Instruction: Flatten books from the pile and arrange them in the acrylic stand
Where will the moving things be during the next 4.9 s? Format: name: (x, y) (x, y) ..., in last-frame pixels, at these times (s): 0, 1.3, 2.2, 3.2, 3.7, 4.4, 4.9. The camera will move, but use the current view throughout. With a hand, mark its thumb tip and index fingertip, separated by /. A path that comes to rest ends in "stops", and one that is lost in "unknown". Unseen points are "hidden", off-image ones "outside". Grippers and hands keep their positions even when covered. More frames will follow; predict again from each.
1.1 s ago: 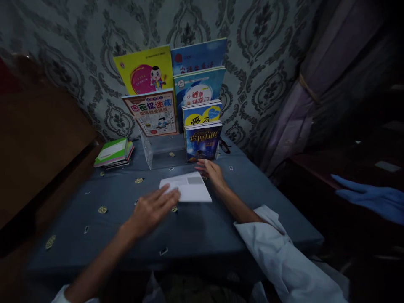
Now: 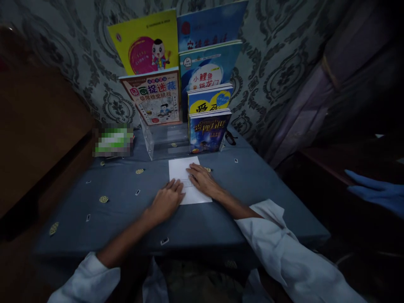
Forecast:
white booklet with thin line pattern: (189, 180) (191, 182) (191, 182) (192, 184) (195, 215) (189, 194) (182, 182)
left hand: (183, 194)/(183, 185) (174, 171)/(175, 162) (211, 209)/(215, 187) (194, 222)/(192, 189) (179, 238)/(190, 219) (165, 188)/(168, 180) (161, 187)/(164, 175)
right hand: (189, 177)/(184, 171) (196, 167)/(192, 160) (197, 165)/(192, 160) (195, 173)/(193, 163) (216, 242)/(200, 208) (217, 216)/(209, 204) (203, 186)/(201, 194)

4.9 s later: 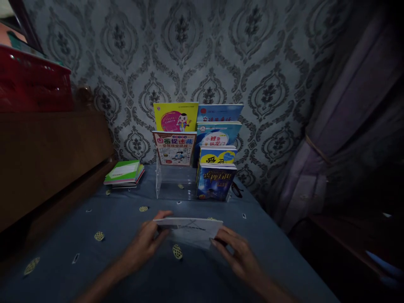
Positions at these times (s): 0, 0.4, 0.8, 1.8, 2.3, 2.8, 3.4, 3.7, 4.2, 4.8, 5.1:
white booklet with thin line pattern: (188, 231) (183, 197) (178, 140) (175, 150) stops
green picture puzzle book: (123, 172) (123, 172) (123, 172) (123, 172) (123, 172) (123, 172) (123, 172) (124, 171) (124, 170) (124, 172) (124, 192)
left hand: (168, 232)/(172, 218) (163, 193)/(167, 180) (161, 143)/(163, 136) (161, 152)/(158, 145) (163, 152)/(160, 146) (162, 155)/(158, 149) (136, 183)/(128, 171) (134, 184)/(129, 174) (137, 177)/(131, 177) (128, 179)/(127, 182) (133, 203)/(129, 207)
right hand: (212, 240)/(209, 251) (201, 198)/(201, 207) (193, 146)/(191, 148) (190, 153)/(190, 141) (191, 155)/(190, 144) unknown

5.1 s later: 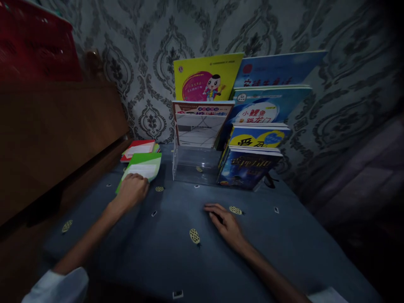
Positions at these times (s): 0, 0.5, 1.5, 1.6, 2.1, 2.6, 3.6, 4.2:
green picture puzzle book: (140, 172) (165, 228) (193, 214) stops
left hand: (149, 184)/(146, 187) (150, 201)/(151, 189) (167, 203)/(165, 194) (168, 201)/(168, 190) (182, 201)/(186, 192) (212, 207)/(218, 199) (196, 207)/(198, 193) (179, 203)/(179, 192)
right hand: (210, 212)/(202, 211) (209, 214)/(200, 211) (221, 209)/(214, 207) (220, 210)/(214, 207) (218, 210)/(212, 210) (218, 210)/(212, 208) (215, 209)/(212, 198) (219, 205)/(212, 195)

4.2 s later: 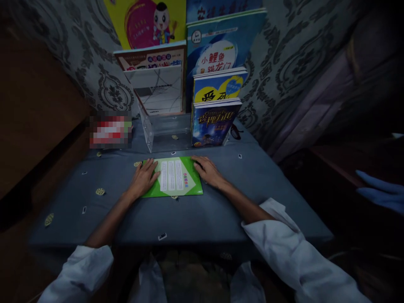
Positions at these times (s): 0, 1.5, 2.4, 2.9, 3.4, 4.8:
green picture puzzle book: (172, 176) (171, 175) (188, 181) stops
left hand: (158, 172)/(158, 163) (157, 173)/(161, 163) (172, 183)/(170, 179) (175, 164)/(176, 156) (175, 164)/(176, 155) (167, 178)/(171, 168)
right hand: (194, 164)/(188, 158) (192, 168)/(188, 161) (194, 163)/(188, 160) (192, 162)/(189, 153) (215, 219)/(205, 198) (217, 222)/(207, 202)

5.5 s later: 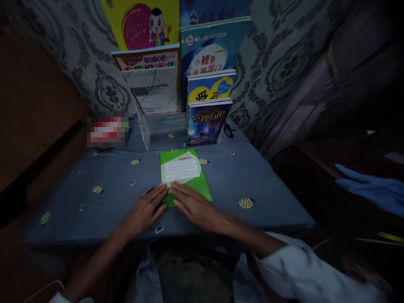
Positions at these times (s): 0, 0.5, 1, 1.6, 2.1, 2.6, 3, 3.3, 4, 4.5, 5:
green picture puzzle book: (184, 175) (184, 175) (184, 175) (184, 175) (183, 177) (190, 192) (198, 199) (196, 200) (186, 198) (180, 200) (180, 180)
left hand: (164, 204)/(169, 191) (164, 203)/(171, 189) (164, 204)/(171, 188) (169, 196)/(172, 181) (171, 161)/(169, 151) (164, 185)/(156, 185) (190, 230)/(192, 203) (187, 233)/(195, 204) (177, 178)/(189, 178) (173, 197)/(172, 182) (177, 177)/(177, 166)
right hand: (175, 201)/(168, 189) (171, 167)/(172, 157) (188, 165)/(189, 154) (192, 193)/(191, 174) (193, 194)/(189, 176) (215, 182)/(206, 179) (210, 178)/(203, 176) (205, 188)/(202, 179) (197, 186)/(177, 189) (193, 190)/(189, 181) unknown

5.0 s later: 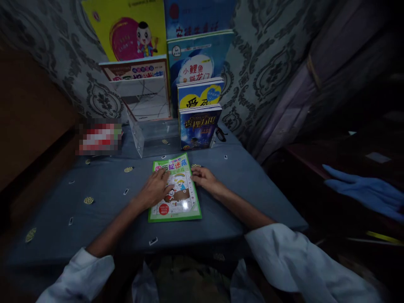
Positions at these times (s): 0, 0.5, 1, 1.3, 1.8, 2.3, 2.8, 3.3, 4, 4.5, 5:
left hand: (171, 184)/(171, 172) (176, 169)/(181, 161) (178, 170)/(191, 163) (182, 182)/(195, 176) (188, 223)/(207, 218) (161, 168)/(165, 161) (159, 167)/(163, 161) (163, 176)/(162, 164) (173, 221)/(168, 193) (203, 221)/(196, 192) (202, 228)/(202, 200)

